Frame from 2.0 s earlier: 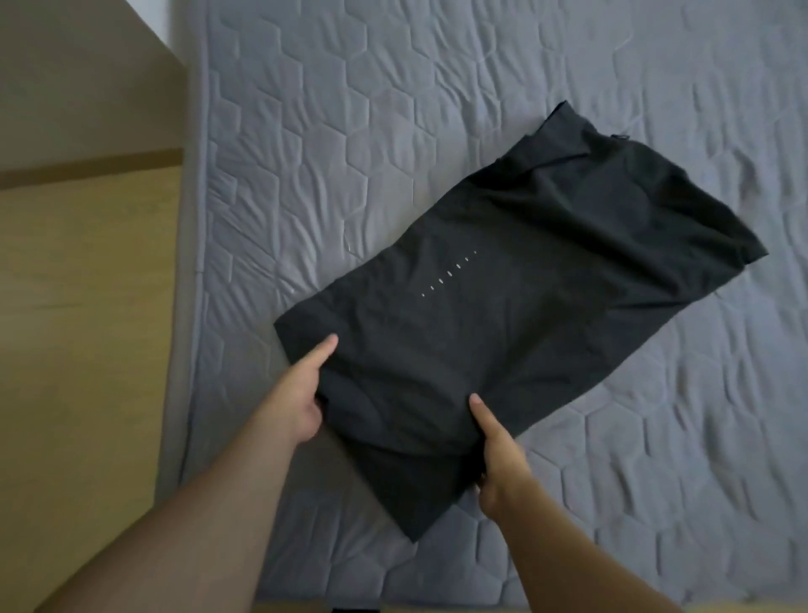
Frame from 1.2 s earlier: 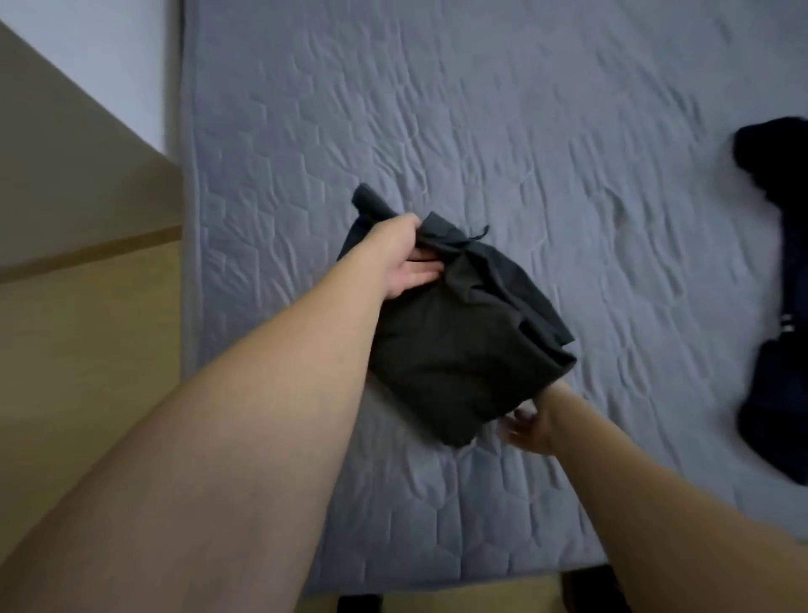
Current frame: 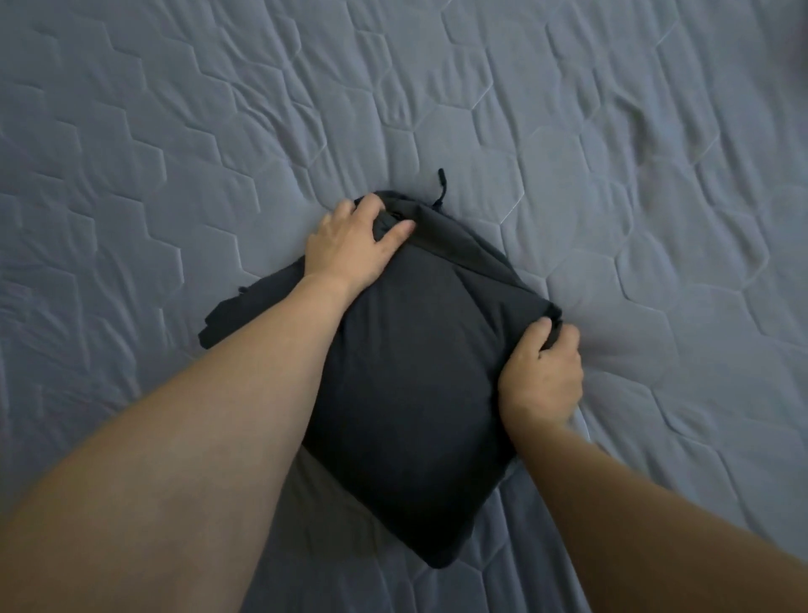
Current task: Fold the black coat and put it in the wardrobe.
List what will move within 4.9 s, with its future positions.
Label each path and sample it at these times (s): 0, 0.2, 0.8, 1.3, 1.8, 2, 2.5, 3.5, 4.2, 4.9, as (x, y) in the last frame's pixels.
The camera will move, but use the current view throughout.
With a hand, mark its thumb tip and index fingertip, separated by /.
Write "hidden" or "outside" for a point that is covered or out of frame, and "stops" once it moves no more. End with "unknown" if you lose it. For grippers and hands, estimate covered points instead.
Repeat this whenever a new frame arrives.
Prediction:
black coat: (417, 367) (414, 364) (389, 331) (357, 413) (307, 400) (334, 389) (366, 420) (389, 486) (389, 536) hidden
left hand: (410, 221)/(380, 217) (394, 214)/(369, 218) (395, 487)/(429, 407) (286, 550)/(328, 475) (234, 424)/(189, 414) (236, 378)/(239, 396) (258, 388)/(274, 408) (383, 472)/(373, 360) (387, 507)/(394, 464) unknown
right hand: (550, 321)/(544, 336) (543, 310)/(540, 337) (540, 341)/(533, 316) (567, 276)/(530, 263) (299, 319)/(322, 280) (312, 301)/(334, 277) (389, 296)/(418, 295) (444, 369)/(536, 332) (416, 408)/(432, 419) unknown

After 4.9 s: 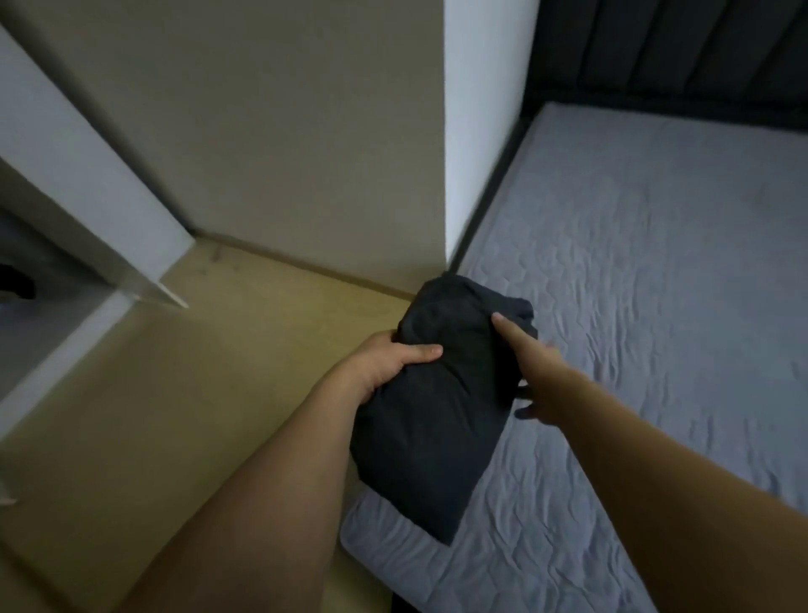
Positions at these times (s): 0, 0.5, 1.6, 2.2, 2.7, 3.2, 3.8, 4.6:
black coat: (439, 398) outside outside outside outside outside outside outside
left hand: (447, 356)/(435, 349) outside outside unknown
right hand: (488, 316)/(519, 341) outside/(61, 228) outside outside outside outside outside outside

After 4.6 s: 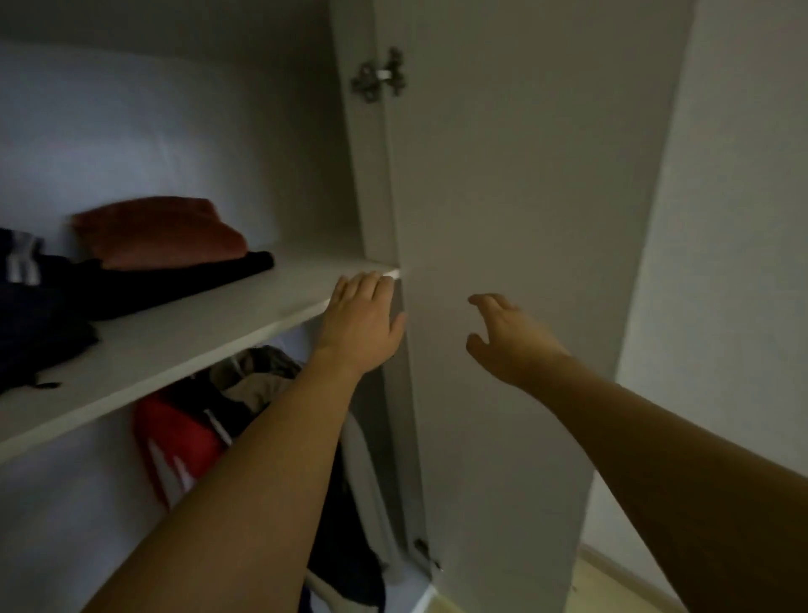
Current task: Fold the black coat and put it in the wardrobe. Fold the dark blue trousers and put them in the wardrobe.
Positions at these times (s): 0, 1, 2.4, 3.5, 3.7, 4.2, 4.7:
left hand: (401, 313)/(387, 279) outside unknown
right hand: (466, 331)/(469, 290) outside unknown

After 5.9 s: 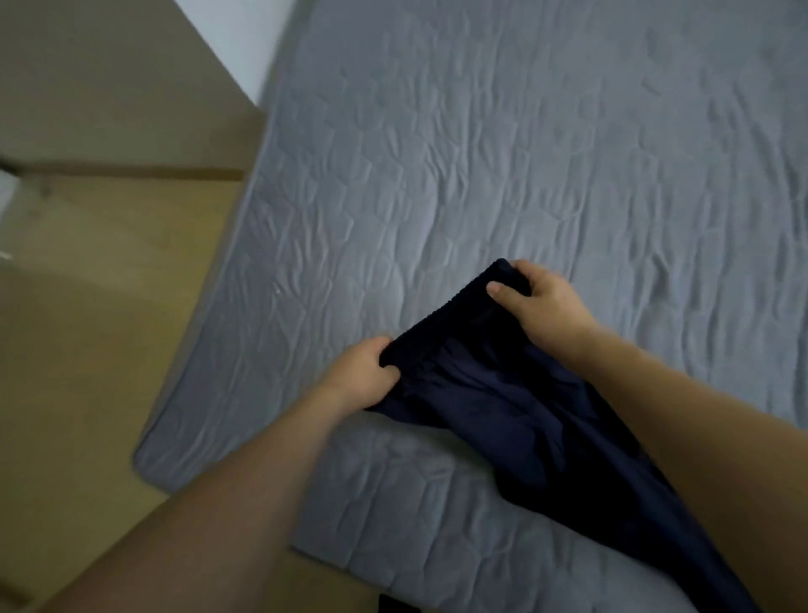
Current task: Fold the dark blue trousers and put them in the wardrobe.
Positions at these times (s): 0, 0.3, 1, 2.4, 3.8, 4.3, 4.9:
dark blue trousers with white side stripes: (555, 442) (484, 445) (517, 377) (595, 352) (580, 369) (612, 354) (609, 356)
left hand: (391, 367)/(397, 361) (302, 371)/(294, 376) (436, 378)/(435, 359) (546, 193)/(547, 167) (570, 422)/(566, 396) (637, 428)/(635, 421) (674, 484)/(648, 476)
right hand: (488, 281)/(486, 284) (419, 290)/(435, 291) (572, 390)/(625, 373) outside (742, 559)/(758, 532) outside outside

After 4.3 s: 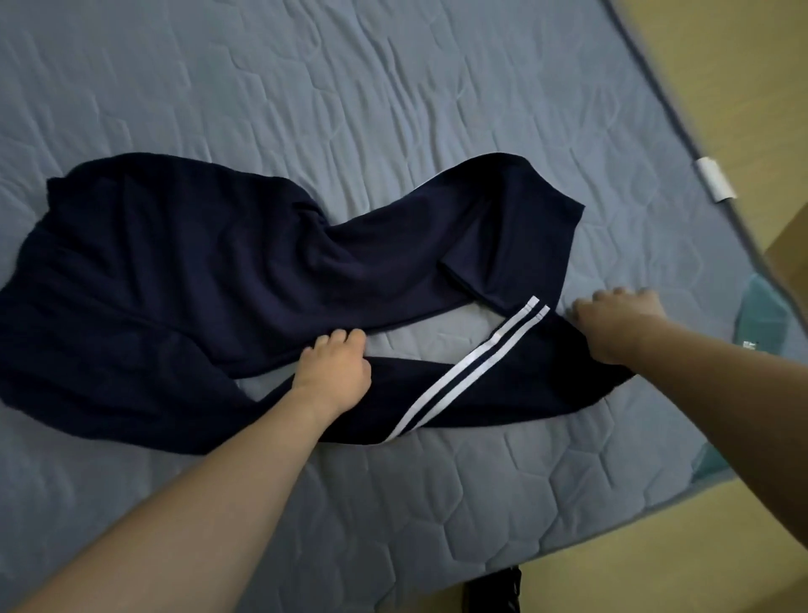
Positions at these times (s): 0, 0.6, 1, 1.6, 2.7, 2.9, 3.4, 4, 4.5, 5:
dark blue trousers with white side stripes: (284, 303) (288, 306) (284, 328) (211, 321) (197, 305) (228, 287) (237, 276) outside hidden hidden
left hand: (358, 355)/(358, 348) (410, 384)/(395, 389) (232, 335)/(206, 308) outside outside (13, 304)/outside (29, 277)/(19, 271) outside unknown
right hand: (593, 335)/(581, 317) (578, 433)/(567, 442) (401, 358)/(404, 347) (183, 301)/(211, 260) (140, 237)/(169, 209) (214, 304)/(227, 279) (172, 219)/(216, 227) outside unknown

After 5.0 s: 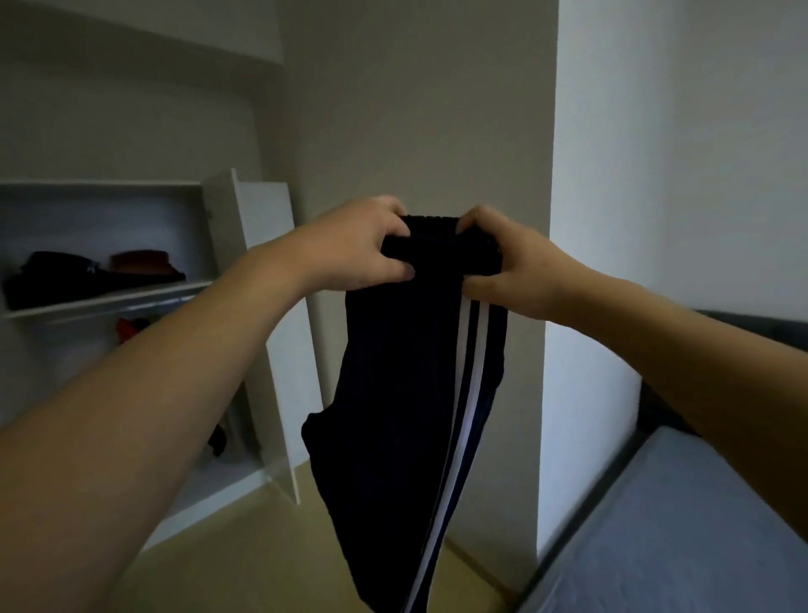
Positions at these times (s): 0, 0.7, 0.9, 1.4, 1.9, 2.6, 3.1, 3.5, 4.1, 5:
dark blue trousers with white side stripes: (398, 436) (436, 464) (463, 475) (477, 510) (510, 526) (596, 528) (572, 467) (544, 506) (488, 547) outside
left hand: (417, 271)/(410, 268) (404, 266)/(364, 275) (387, 271)/(377, 260) (444, 354)/(430, 342) (450, 289)/(464, 279) (573, 357)/(571, 340) (550, 193)/(511, 163) (491, 447)/(494, 433) (490, 452)/(431, 474) outside
right hand: (459, 281)/(454, 241) (441, 264)/(441, 220) (459, 270)/(464, 226) (525, 288)/(521, 257) (564, 285)/(583, 250) (648, 300)/(634, 274) (665, 160)/(652, 151) (610, 212)/(584, 208) (645, 459)/(625, 445) outside

